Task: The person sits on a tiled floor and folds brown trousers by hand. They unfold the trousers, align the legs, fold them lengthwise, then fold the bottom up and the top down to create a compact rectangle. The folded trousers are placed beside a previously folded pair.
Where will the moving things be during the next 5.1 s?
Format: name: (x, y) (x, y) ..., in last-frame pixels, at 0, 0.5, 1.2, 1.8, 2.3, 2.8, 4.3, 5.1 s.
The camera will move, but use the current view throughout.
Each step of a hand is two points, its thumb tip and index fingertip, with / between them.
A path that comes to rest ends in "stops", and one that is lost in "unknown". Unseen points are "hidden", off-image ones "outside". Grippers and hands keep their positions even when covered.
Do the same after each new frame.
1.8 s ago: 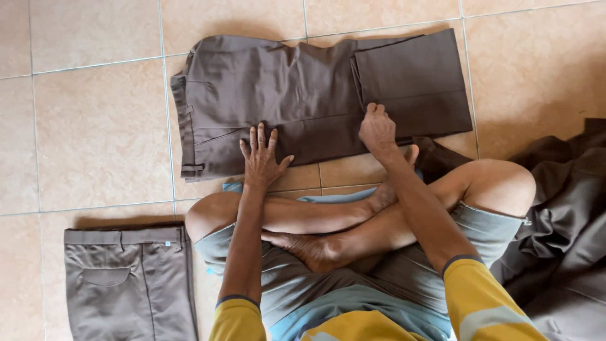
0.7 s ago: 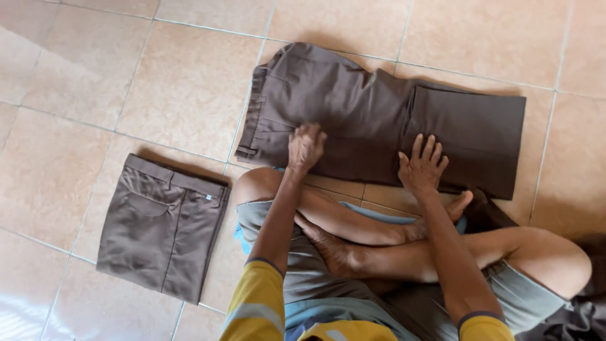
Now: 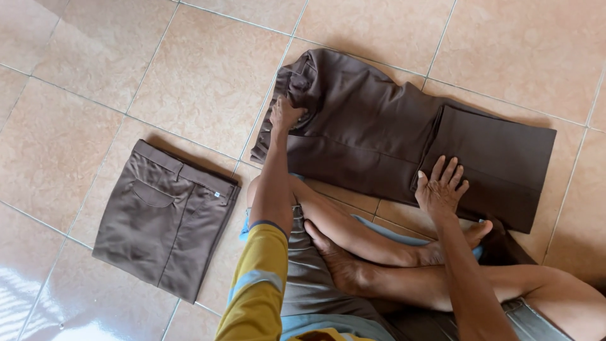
brown trousers: (398, 140) (399, 139) (398, 141) (379, 132) (370, 132) (370, 134) (402, 144) (381, 136)
left hand: (304, 111)/(287, 104) (272, 91)/(254, 69) (428, 172)/(408, 159) (383, 150)/(378, 148) (372, 157)/(366, 153) (369, 156)/(362, 147) (450, 173)/(449, 158) (329, 137)/(319, 124)
right hand: (421, 173)/(444, 159) (421, 174)/(443, 159) (450, 174)/(468, 164) (492, 180)/(502, 187) (492, 176)/(499, 183) (478, 179)/(495, 186) (388, 225)/(393, 214) (386, 209)/(391, 218)

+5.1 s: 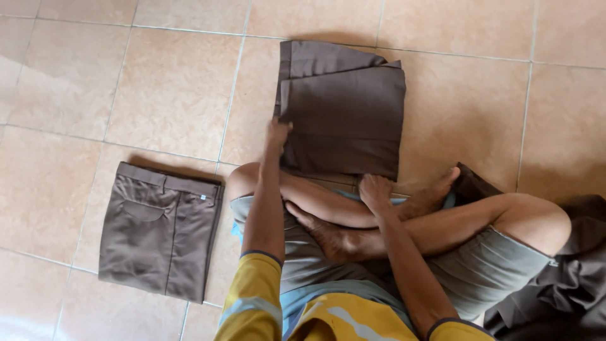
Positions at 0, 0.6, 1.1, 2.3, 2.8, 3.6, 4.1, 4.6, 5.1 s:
brown trousers: (341, 112) (350, 112) (349, 116) (345, 118) (341, 116) (342, 114) (348, 115) (362, 115) (356, 112)
left hand: (293, 123)/(282, 113) (296, 122)/(285, 113) (304, 130)/(293, 111) (390, 174)/(354, 135) (388, 174)/(352, 134) (389, 173)/(352, 134) (297, 134)/(269, 125) (318, 139)/(312, 126) (400, 199)/(406, 177)
right hand: (362, 180)/(369, 188) (360, 185)/(373, 187) (380, 160)/(399, 156) (419, 109)/(422, 106) (420, 98)/(425, 106) (402, 115)/(412, 133) (354, 146)/(369, 127) (321, 111)/(338, 124) (339, 93)/(357, 64)

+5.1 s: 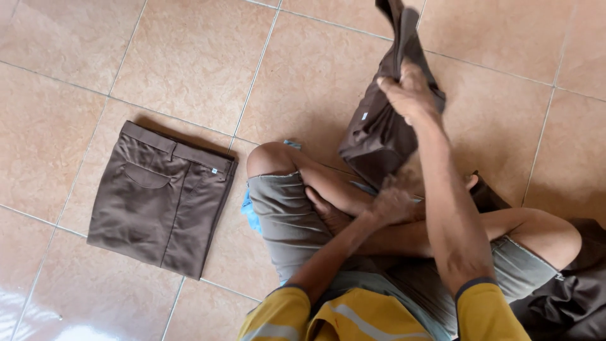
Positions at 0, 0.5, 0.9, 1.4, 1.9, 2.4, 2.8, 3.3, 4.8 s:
brown trousers: (393, 106) (395, 96) (398, 105) (403, 103) (413, 102) (410, 106) (409, 102) stops
left hand: (412, 199)/(423, 178) (357, 172)/(350, 158) (335, 126)/(327, 132) (358, 144)/(340, 145) (353, 124)/(347, 137) (351, 144)/(347, 146) (335, 126)/(331, 122) (332, 125)/(331, 122) (328, 122)/(330, 120)
right hand: (381, 84)/(402, 58) (444, 120)/(455, 119) (432, 147)/(446, 149) (459, 131)/(487, 120) (436, 139)/(460, 123) (418, 158)/(440, 137) (404, 160)/(420, 146) stops

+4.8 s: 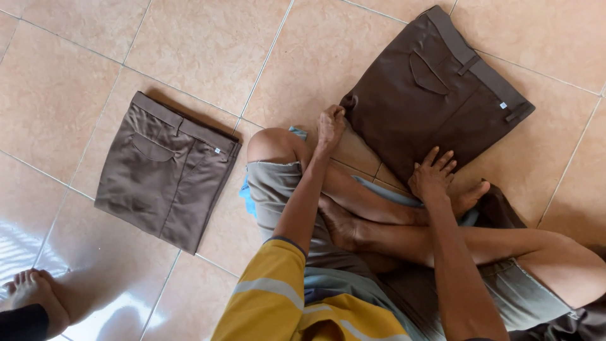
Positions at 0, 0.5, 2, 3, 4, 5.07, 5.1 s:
brown trousers: (434, 99) (435, 95) (431, 97) (432, 105) (399, 103) (396, 110) (397, 110)
left hand: (341, 112)/(344, 110) (344, 111)/(345, 108) (346, 105)/(337, 101) (383, 154)/(355, 139) (367, 137)/(353, 104) (376, 132)/(355, 97) (376, 133)/(355, 97)
right hand: (416, 164)/(439, 147) (416, 164)/(437, 147) (416, 164)/(438, 147) (415, 166)/(438, 151) (432, 163)/(449, 161) (440, 152)/(453, 153) (440, 152)/(453, 152)

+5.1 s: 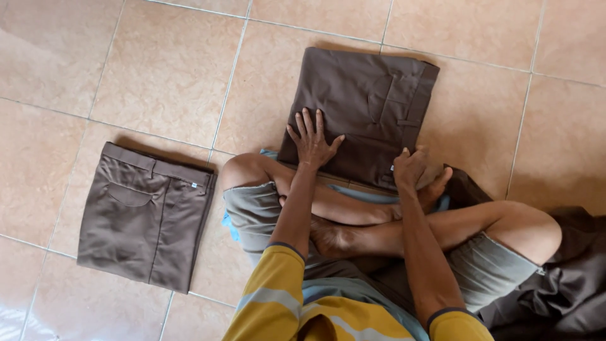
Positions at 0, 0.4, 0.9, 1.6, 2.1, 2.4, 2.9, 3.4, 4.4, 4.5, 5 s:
left hand: (344, 140)/(318, 111) (347, 143)/(319, 112) (342, 103)/(322, 79) (346, 146)/(323, 115) (349, 146)/(325, 114) (346, 147)/(322, 115) (344, 146)/(319, 113) (337, 134)/(314, 107) (315, 124)/(302, 109) (311, 124)/(294, 111) (311, 123)/(282, 116)
right hand: (408, 147)/(420, 145) (374, 134)/(392, 120) (376, 133)/(393, 119) (405, 140)/(422, 140) (410, 138)/(428, 137) (404, 143)/(411, 147) (409, 139)/(418, 144) (383, 142)/(401, 127) (408, 139)/(432, 135) (408, 139)/(435, 142) (400, 140)/(427, 146)

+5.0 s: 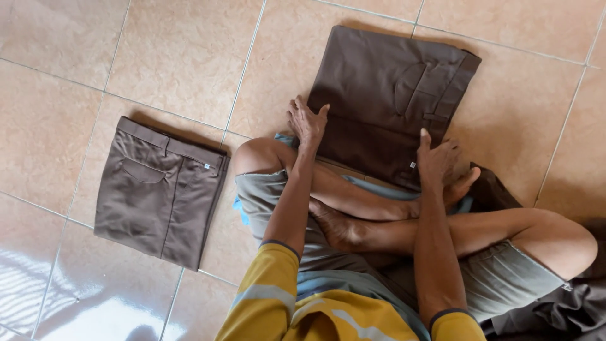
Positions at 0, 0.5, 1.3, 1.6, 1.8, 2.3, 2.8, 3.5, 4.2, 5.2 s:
brown trousers: (388, 104) (388, 105) (179, 163) (109, 208) (109, 211) (138, 206) (131, 203) (134, 216) hidden hidden
left hand: (329, 107)/(299, 98) (331, 101)/(308, 97) (133, 199)/(130, 199) (83, 258)/(82, 252) (102, 263)/(103, 258) (153, 251)/(148, 263) (164, 233)/(140, 241) (168, 214)/(136, 223) (259, 145)/(216, 122) (603, 263)/outside
right hand: (423, 131)/(452, 140) (422, 126)/(450, 123) (248, 102)/(252, 82) (152, 139)/(150, 120) (142, 149)/(141, 130) (199, 157)/(193, 141) (181, 186)/(171, 161) (191, 148)/(189, 122) (349, 123)/(372, 85) (605, 226)/outside

